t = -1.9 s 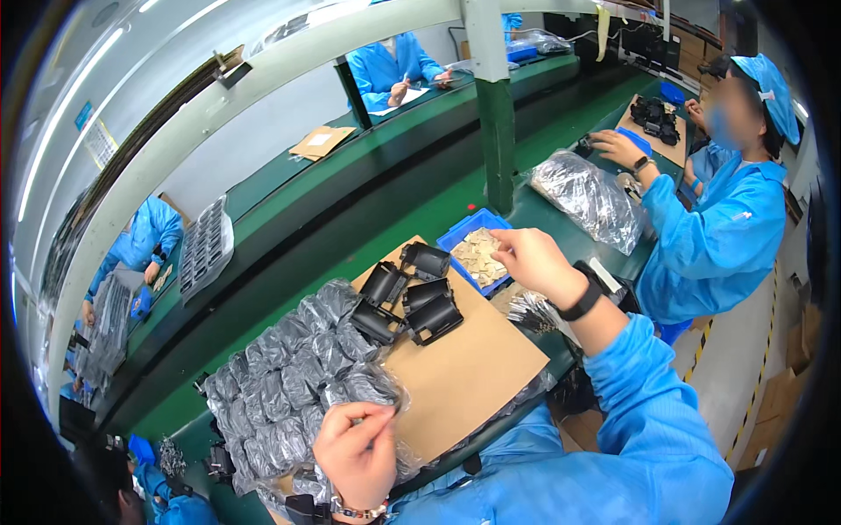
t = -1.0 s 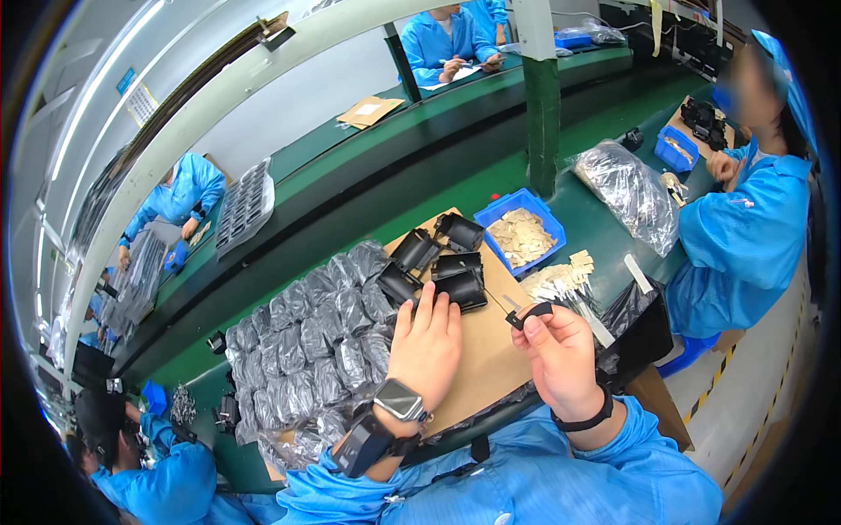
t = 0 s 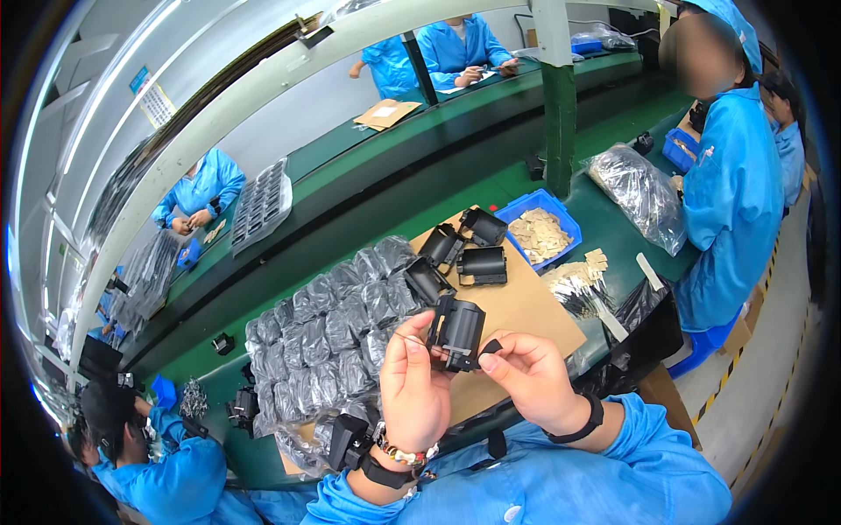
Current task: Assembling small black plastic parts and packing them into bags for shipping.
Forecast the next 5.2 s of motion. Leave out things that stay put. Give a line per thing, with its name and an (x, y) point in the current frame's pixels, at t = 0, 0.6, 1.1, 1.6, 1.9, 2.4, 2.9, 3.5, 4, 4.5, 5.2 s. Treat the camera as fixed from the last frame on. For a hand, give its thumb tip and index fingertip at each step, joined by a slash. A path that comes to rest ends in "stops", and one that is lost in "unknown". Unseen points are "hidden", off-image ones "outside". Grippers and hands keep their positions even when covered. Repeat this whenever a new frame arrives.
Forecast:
black plastic housing: (457, 331) (433, 337) (435, 338) (451, 348) (452, 349) (452, 352) (459, 351) (458, 348) (474, 344) (477, 351) (495, 349)
black flex strip with wire: (486, 349) (433, 363) (433, 365) (440, 370) (441, 370) (441, 374) (442, 373) (478, 349) (491, 367) (499, 361) (499, 342)
left hand: (415, 341)/(429, 315) (414, 365)/(407, 331) (438, 376)/(406, 329) (443, 385)/(416, 334) (445, 385)/(418, 335) (445, 389)/(416, 339) (448, 388)/(423, 338) (457, 381)/(414, 336) (480, 383)/(466, 350) (489, 385)/(470, 357) (471, 376)/(454, 366)
right hand: (484, 360)/(480, 361) (451, 372)/(455, 378) (453, 373)/(460, 373) (473, 372)/(477, 370) (472, 370)/(478, 372) (472, 374)/(477, 375) (479, 366)/(494, 326) (488, 375)/(503, 354) (499, 375)/(501, 363) (550, 302)/(554, 302) (494, 380)/(504, 316)

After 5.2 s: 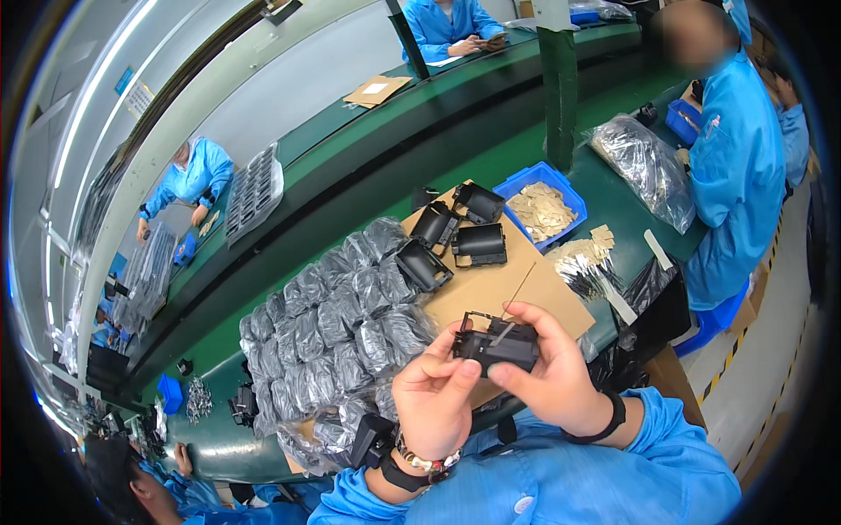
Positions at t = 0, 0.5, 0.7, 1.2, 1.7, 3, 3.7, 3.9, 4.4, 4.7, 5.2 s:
black plastic housing: (498, 345) (492, 366) (485, 371) (454, 384) (222, 398) hidden hidden hidden hidden hidden hidden
black flex strip with wire: (502, 335) (471, 370) (463, 376) (439, 388) (213, 406) hidden hidden hidden hidden hidden hidden
black flex strip with wire: hidden hidden hidden hidden hidden (601, 243) (590, 242) (591, 242) (507, 342) (490, 352) (456, 334)
left hand: (473, 372)/(454, 363) (466, 398)/(451, 347) (458, 401)/(444, 356) (440, 406)/(428, 378) (221, 415)/(209, 411) (443, 423)/(449, 412) (470, 366)/(475, 351) (468, 365)/(473, 350) (484, 355)/(483, 340) (478, 355)/(478, 348) (446, 358)/(448, 342)
right hand: (498, 377)/(508, 305) (483, 397)/(474, 344) (472, 398)/(467, 352) (453, 404)/(449, 373) (569, 325)/(576, 267) (608, 256)/(610, 246) (599, 252)/(599, 239) (600, 251)/(600, 238) (526, 347)/(518, 327) (499, 367)/(492, 357) (553, 210)/(553, 209)

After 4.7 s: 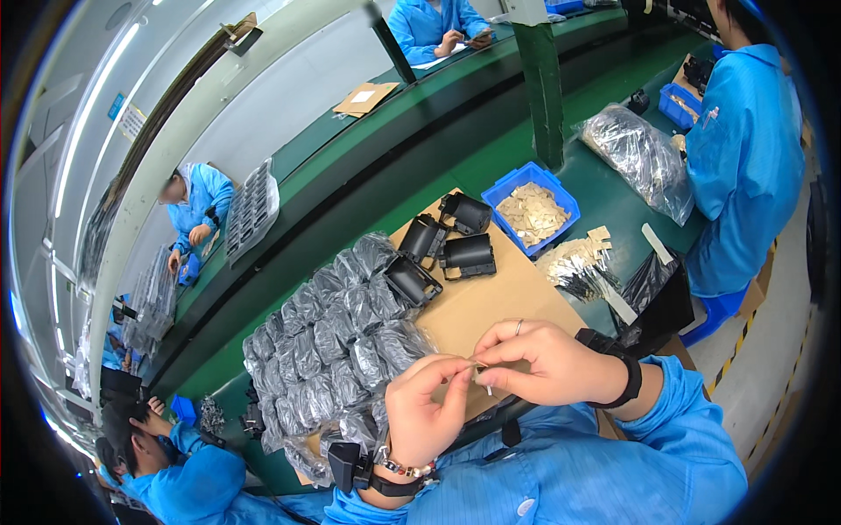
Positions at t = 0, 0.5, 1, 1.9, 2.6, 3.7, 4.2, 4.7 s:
black plastic housing: (468, 256) (468, 256) (468, 256) (502, 323) (467, 350) (465, 357) (489, 364) (478, 351)
black flex strip with wire: (478, 367) (443, 351) (483, 364) (548, 337) (459, 372) (454, 376) (468, 355) (482, 361)
left hand: (466, 370)/(466, 364) (435, 374)/(435, 359) (463, 385)/(479, 376) (478, 353)/(489, 332) (464, 393)/(433, 336) (464, 394)/(433, 340) (464, 401)/(449, 335) (484, 382)/(457, 337)
right hand: (486, 383)/(479, 373) (541, 215)/(541, 213) (490, 378)/(480, 375) (547, 347)/(541, 346) (485, 387)/(485, 387) (489, 372)/(493, 369) (506, 345)/(502, 321) (499, 376)/(486, 344)

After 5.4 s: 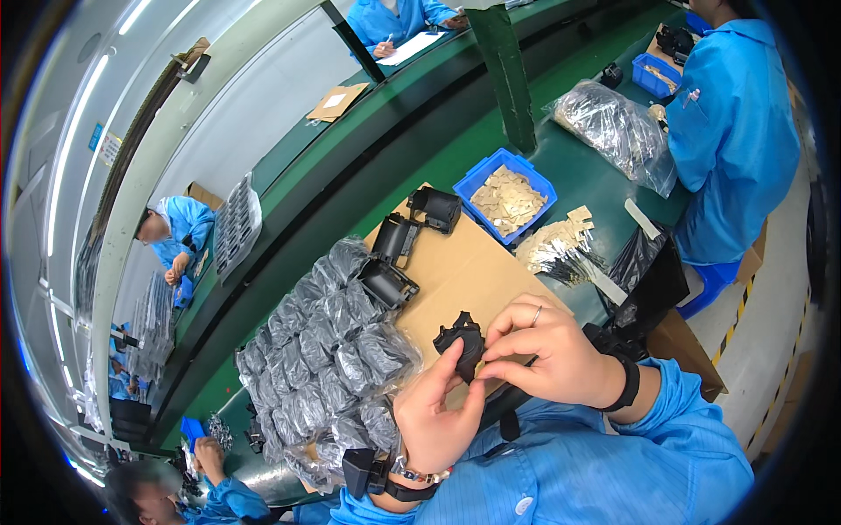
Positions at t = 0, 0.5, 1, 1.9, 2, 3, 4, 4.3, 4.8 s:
black plastic housing: (461, 344) (447, 348) (446, 350) (461, 373) (459, 374) hidden hidden hidden hidden
black flex strip with wire: (481, 364) (472, 362) (432, 335) (442, 378) (441, 379) hidden hidden hidden hidden
black flex strip with wire: hidden hidden hidden hidden hidden (578, 217) (428, 368) (443, 373) (435, 365)
left hand: (476, 381)/(455, 343) (464, 373)/(452, 353) (421, 372)/(413, 366) (438, 398)/(420, 370) (438, 400)/(419, 372) (263, 441)/(256, 433) (428, 377)/(430, 367) (433, 378)/(432, 373) (427, 385)/(428, 384)
right hand: (491, 368)/(496, 361) (503, 334)/(512, 332) (507, 295)/(496, 260) (453, 394)/(445, 359) (451, 394)/(444, 360) (585, 230)/(584, 210) (443, 380)/(433, 365) (454, 372)/(440, 367) (510, 236)/(506, 224)

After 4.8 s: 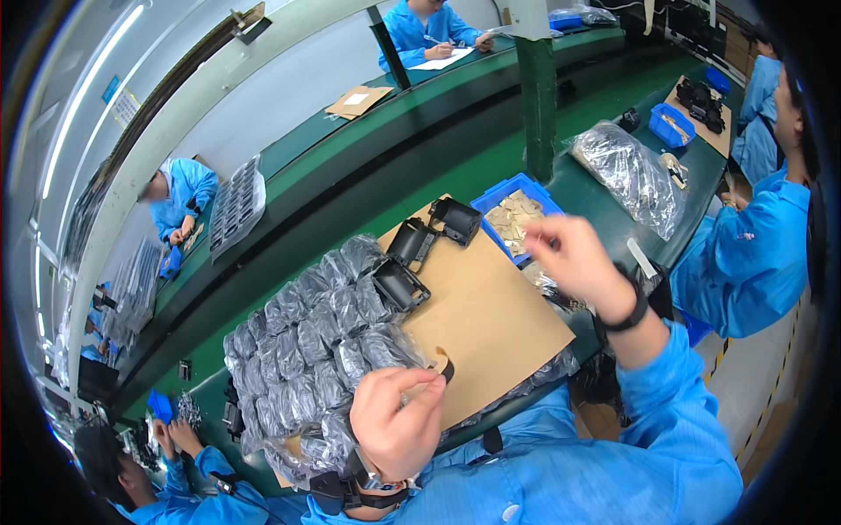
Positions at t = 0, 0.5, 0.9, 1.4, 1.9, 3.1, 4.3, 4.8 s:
black plastic housing: (401, 285) (401, 285) (409, 305) (434, 361) (413, 359) (422, 363) (432, 359) (453, 354)
black flex strip with wire: (445, 369) (498, 332) (492, 351) (476, 353) (437, 386) (412, 382) (441, 344) (469, 377)
left hand: (434, 387)/(438, 386) (449, 345)/(449, 331) (417, 345)/(407, 327) (426, 380)/(406, 338) (394, 382)/(383, 345) (412, 398)/(389, 352) (432, 390)/(375, 335) (466, 392)/(442, 342)
right hand: (526, 255)/(523, 244) (502, 346)/(496, 343) (497, 358)/(496, 357) (477, 363)/(469, 354) (445, 390)/(442, 384) (448, 386)/(452, 382) (470, 377)/(471, 353) (483, 391)/(477, 374)

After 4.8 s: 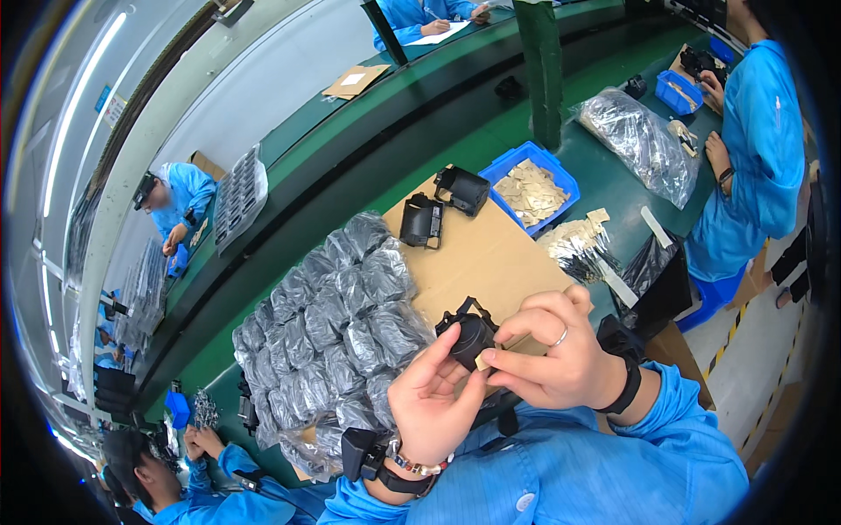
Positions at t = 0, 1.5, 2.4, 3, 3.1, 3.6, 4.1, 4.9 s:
black plastic housing: (468, 335) (484, 354) (263, 401) hidden hidden hidden hidden hidden
black flex strip with wire: (485, 358) (469, 364) (260, 423) hidden hidden hidden hidden hidden
black flex strip with wire: hidden hidden hidden hidden (591, 219) (591, 218) (593, 220) (470, 359)
left hand: (482, 373)/(455, 322) (464, 389)/(441, 343) (266, 437)/(241, 428) (232, 419)/(226, 409) (216, 429)/(210, 418) (396, 436)/(410, 434) (448, 402)/(471, 394) (464, 372)/(464, 353)
right hand: (501, 372)/(493, 355) (488, 377)/(476, 311) (578, 301)/(582, 238) (620, 217)/(619, 205) (616, 211)/(616, 199) (596, 225)/(596, 215) (603, 226)/(603, 219) (479, 364)/(480, 354)

